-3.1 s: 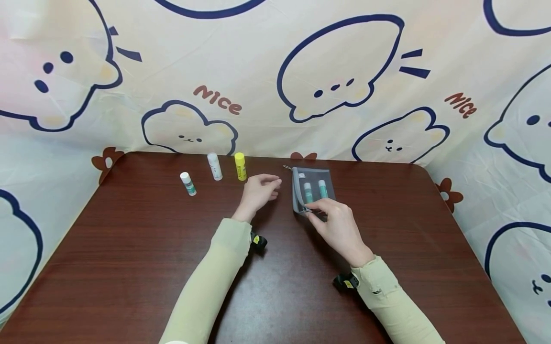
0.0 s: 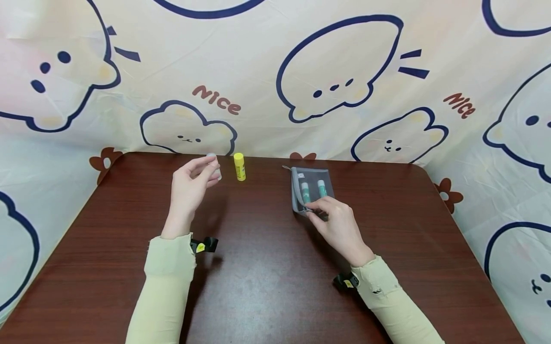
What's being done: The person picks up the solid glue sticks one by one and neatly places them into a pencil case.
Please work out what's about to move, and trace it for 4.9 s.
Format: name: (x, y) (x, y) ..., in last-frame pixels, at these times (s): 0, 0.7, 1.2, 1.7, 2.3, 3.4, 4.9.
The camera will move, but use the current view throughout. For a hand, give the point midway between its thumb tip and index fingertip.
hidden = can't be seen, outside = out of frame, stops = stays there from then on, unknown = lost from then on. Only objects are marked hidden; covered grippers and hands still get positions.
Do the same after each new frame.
left hand: (210, 160) (186, 159) (171, 160) (164, 163) (164, 170) (181, 180) (179, 181)

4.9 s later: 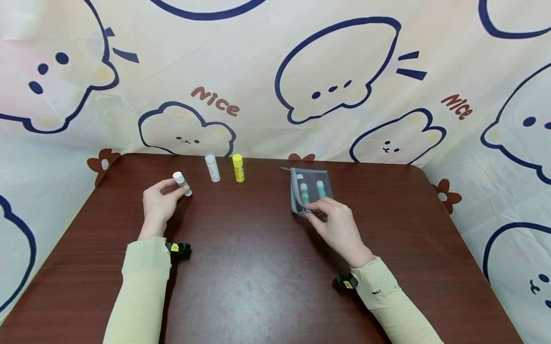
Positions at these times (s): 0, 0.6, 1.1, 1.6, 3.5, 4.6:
green and white glue stick: (182, 184) (183, 184) (186, 183) (189, 180) (206, 177) (221, 174)
left hand: (177, 182) (178, 181) (180, 180) (183, 177) (202, 175) (216, 171)

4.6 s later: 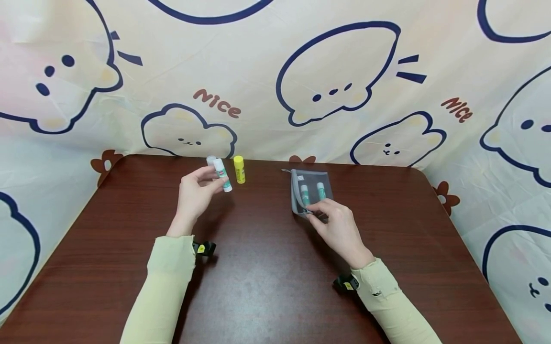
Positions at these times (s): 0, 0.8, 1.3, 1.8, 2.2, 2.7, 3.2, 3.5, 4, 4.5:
green and white glue stick: (222, 175) (234, 175) (244, 178) (252, 181) (257, 184) (264, 185) (271, 188) (276, 189) (283, 190) (288, 190)
left hand: (217, 172) (229, 173) (240, 175) (247, 179) (252, 181) (259, 182) (267, 185) (271, 185) (278, 186) (282, 185)

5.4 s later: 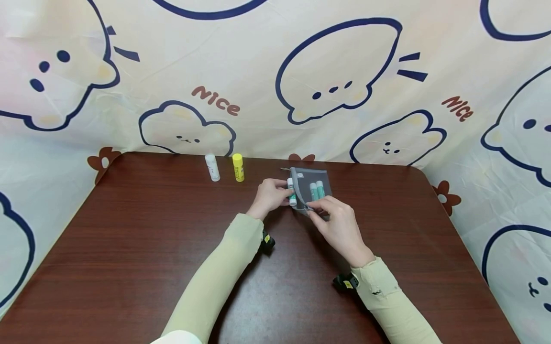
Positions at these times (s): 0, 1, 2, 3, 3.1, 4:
green and white glue stick: (292, 192) (309, 191) stops
left hand: (286, 187) (280, 181) (267, 174) (248, 171) (247, 171) (232, 172)

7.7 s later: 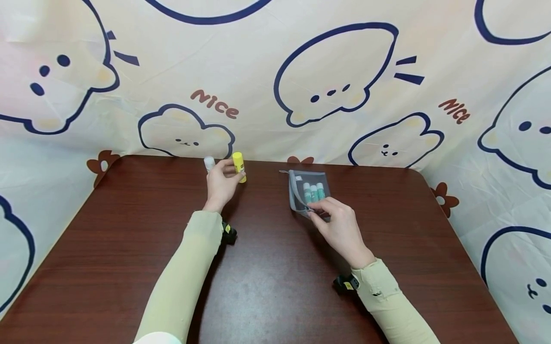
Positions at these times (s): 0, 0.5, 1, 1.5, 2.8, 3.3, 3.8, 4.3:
yellow glue stick: (239, 167) (240, 167) (240, 167) (241, 170) (248, 172) (254, 173) (261, 174) (267, 176)
left hand: (235, 167) (234, 166) (235, 167) (235, 168) (242, 170) (248, 171) (255, 172) (260, 174)

